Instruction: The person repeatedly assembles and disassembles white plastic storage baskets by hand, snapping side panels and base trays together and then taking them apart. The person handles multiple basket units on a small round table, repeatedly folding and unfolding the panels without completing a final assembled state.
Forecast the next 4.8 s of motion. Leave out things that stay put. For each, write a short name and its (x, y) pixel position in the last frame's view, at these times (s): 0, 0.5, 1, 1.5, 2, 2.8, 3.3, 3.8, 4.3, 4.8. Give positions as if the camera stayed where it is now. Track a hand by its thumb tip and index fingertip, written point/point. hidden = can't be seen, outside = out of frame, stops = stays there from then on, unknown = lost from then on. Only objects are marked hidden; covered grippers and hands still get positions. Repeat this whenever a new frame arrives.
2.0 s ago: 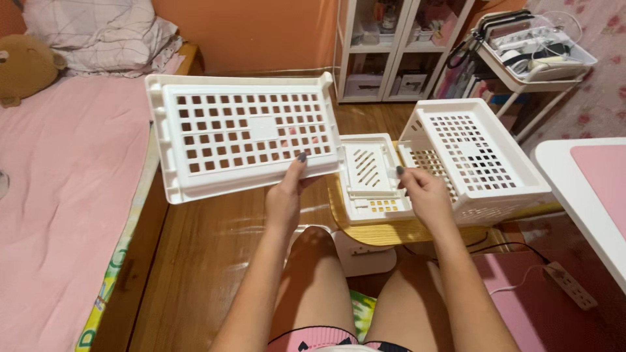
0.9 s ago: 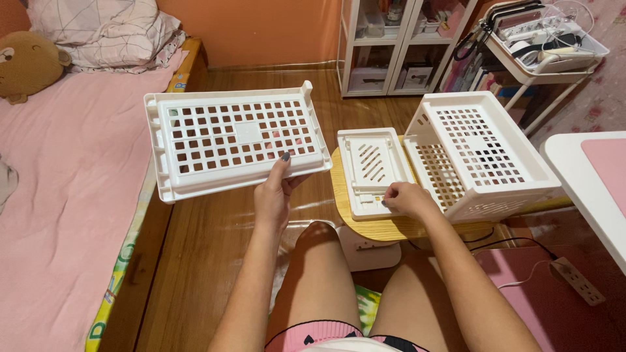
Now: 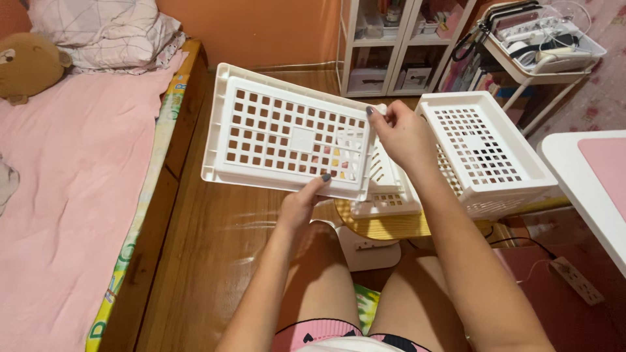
white perforated plastic tray: (291, 135) (305, 145) (265, 142) (265, 146) (267, 148) (260, 155) (259, 156) (266, 146) (364, 180) (360, 184)
small white plastic foot peg: (380, 110) (391, 121) (388, 109) (402, 126) (412, 142) (388, 196) hidden hidden hidden hidden
left hand: (322, 178)/(331, 174) (336, 188)/(341, 190) (303, 169)/(315, 168) (301, 172)/(311, 165) (302, 174)/(311, 176) (295, 180)/(304, 182) (296, 182)/(301, 184) (303, 182)/(309, 187) (322, 182)/(336, 159) (321, 173)/(333, 151)
right hand: (373, 114)/(390, 128) (384, 117)/(393, 133) (393, 111)/(385, 110) (406, 128)/(406, 122) (415, 148)/(414, 139) (394, 194)/(396, 191) (389, 196)/(389, 196) (402, 181)/(397, 181) (452, 177)/(417, 174) (417, 201)/(409, 183)

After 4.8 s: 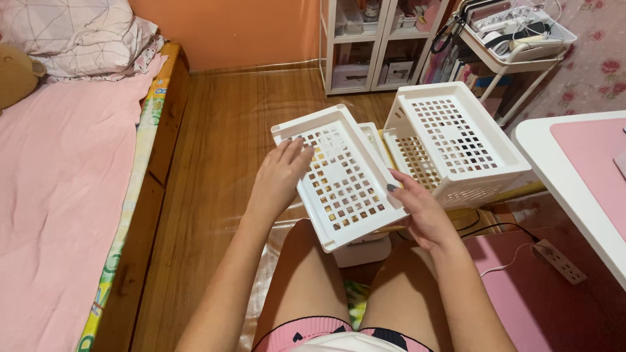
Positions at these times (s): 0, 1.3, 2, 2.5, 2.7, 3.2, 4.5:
white perforated plastic tray: (338, 177) (356, 162) (357, 164) (355, 163) (352, 163) (348, 164) (386, 180)
left hand: (299, 168)/(309, 146) (332, 170)/(338, 170) (333, 168)/(322, 162) (323, 181)/(326, 170) (321, 183)/(324, 172) (317, 182)/(313, 171) (369, 143)/(370, 130)
right hand: (394, 190)/(386, 173) (388, 182)/(399, 170) (387, 185)/(402, 166) (388, 187)/(393, 171) (386, 188)/(391, 171) (386, 180)/(393, 163) (514, 151)/(506, 143)

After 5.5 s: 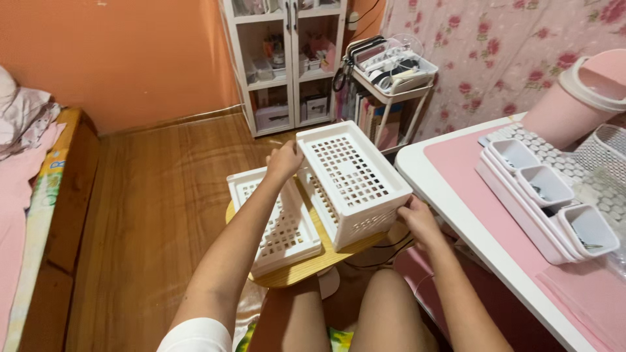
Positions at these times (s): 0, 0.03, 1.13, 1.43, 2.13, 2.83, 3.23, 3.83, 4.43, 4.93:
white perforated plastic tray: (348, 168) (348, 169) (410, 132) (400, 139) (366, 124) (358, 106) (352, 118) (353, 128) (344, 123) (339, 139)
white basket base with slotted side panels: (326, 203) (324, 204) (372, 204) (371, 206) (333, 183) (314, 169) (312, 173) (302, 164) (292, 169) (280, 158)
left hand: (303, 149)/(296, 146) (303, 150)/(296, 145) (307, 116)/(315, 86) (306, 125)/(313, 87) (329, 111)/(330, 77) (318, 90)/(314, 48) (312, 122)/(312, 82) (289, 67)/(286, 86) (273, 68)/(283, 105) (274, 96)/(277, 124)
right hand: (397, 211)/(392, 196) (396, 211)/(391, 196) (468, 158)/(448, 153) (527, 128)/(527, 115) (349, 107)/(339, 70) (346, 83)/(350, 35) (338, 108)/(345, 72) (338, 135)/(353, 110) (344, 148)/(367, 118) (434, 137)/(431, 105)

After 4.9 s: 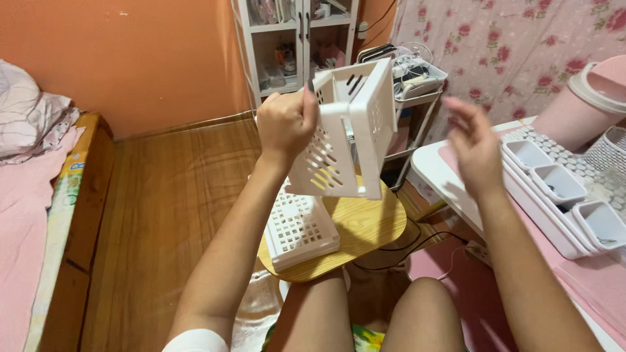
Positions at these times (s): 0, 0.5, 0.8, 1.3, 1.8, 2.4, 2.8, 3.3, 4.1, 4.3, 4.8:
white perforated plastic tray: (374, 122) (389, 131) (377, 140) (397, 127) (420, 132) (431, 145) (442, 151) (440, 139) (438, 102) (422, 119) (388, 137)
white basket base with slotted side panels: (323, 137) (331, 121) (323, 113) (336, 96) (346, 142) (361, 159) (365, 170) (364, 161) (334, 139) (309, 132) (255, 144)
left hand: (308, 89)/(307, 116) (343, 123)/(328, 142) (341, 142)/(321, 150) (356, 159)/(338, 164) (387, 59)/(385, 19) (379, 71)/(394, 50) (373, 79)/(403, 44) (372, 77)/(390, 51) (303, 61)/(314, 43) (257, 71)/(261, 45) (187, 125)/(174, 100)
right hand: (450, 132)/(447, 103) (397, 68)/(398, 65) (385, 81)/(384, 81) (414, 51)/(413, 45) (419, 46)/(414, 38) (410, 75)/(422, 37) (413, 76)/(413, 54) (413, 75)/(433, 35) (422, 78)/(449, 46) (421, 96)/(441, 67) (403, 134)/(411, 109)

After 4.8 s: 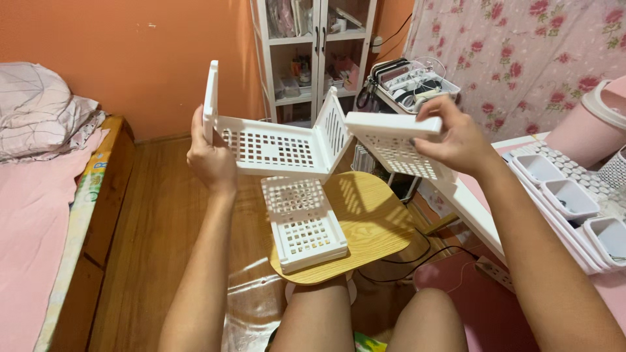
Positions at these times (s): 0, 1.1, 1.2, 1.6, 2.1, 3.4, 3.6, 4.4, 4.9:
white perforated plastic tray: (401, 145) (363, 164) (363, 175) (361, 190) (360, 199) (355, 205) stops
white basket base with slotted side panels: (272, 149) (249, 165) (255, 169) (257, 169) (259, 175) (322, 182) (329, 179) (333, 179) (338, 176)
left hand: (210, 128)/(200, 105) (183, 165)/(168, 149) (188, 169)/(175, 154) (188, 170)/(177, 160) (191, 174)/(184, 163) (274, 183)/(257, 160) (280, 185)/(278, 172) (281, 188)/(287, 186) (286, 181)/(293, 181)
right hand: (416, 143)/(424, 119) (425, 191)/(418, 172) (427, 205)/(418, 186) (410, 224)/(405, 210) (410, 239)/(399, 223) (381, 193)/(376, 190) (389, 194)/(381, 202) (394, 181)/(391, 196) (405, 180)/(399, 187)

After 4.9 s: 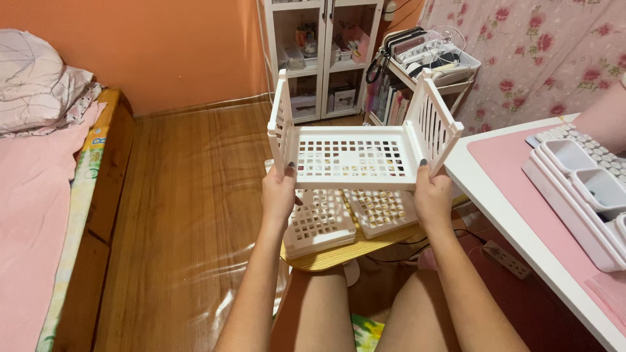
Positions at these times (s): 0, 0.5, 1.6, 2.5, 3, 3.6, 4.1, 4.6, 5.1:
white basket base with slotted side panels: (349, 158) (342, 109) (392, 93) (383, 108) (411, 132) (403, 126) (398, 157) (391, 158) (389, 162)
left hand: (292, 164)/(299, 164) (315, 135)/(270, 97) (360, 125)/(330, 86) (346, 131)/(322, 89) (356, 136)/(363, 107) (338, 138)/(345, 83) (411, 51)/(407, 97) (398, 63)/(387, 96) (394, 87)/(371, 102)
right hand: (424, 165)/(416, 171) (422, 148)/(443, 102) (393, 123)/(387, 100) (489, 75)/(470, 69) (405, 68)/(399, 68) (420, 83)/(409, 74) (414, 119)/(398, 111) (413, 117)/(405, 92) (420, 133)/(410, 131)

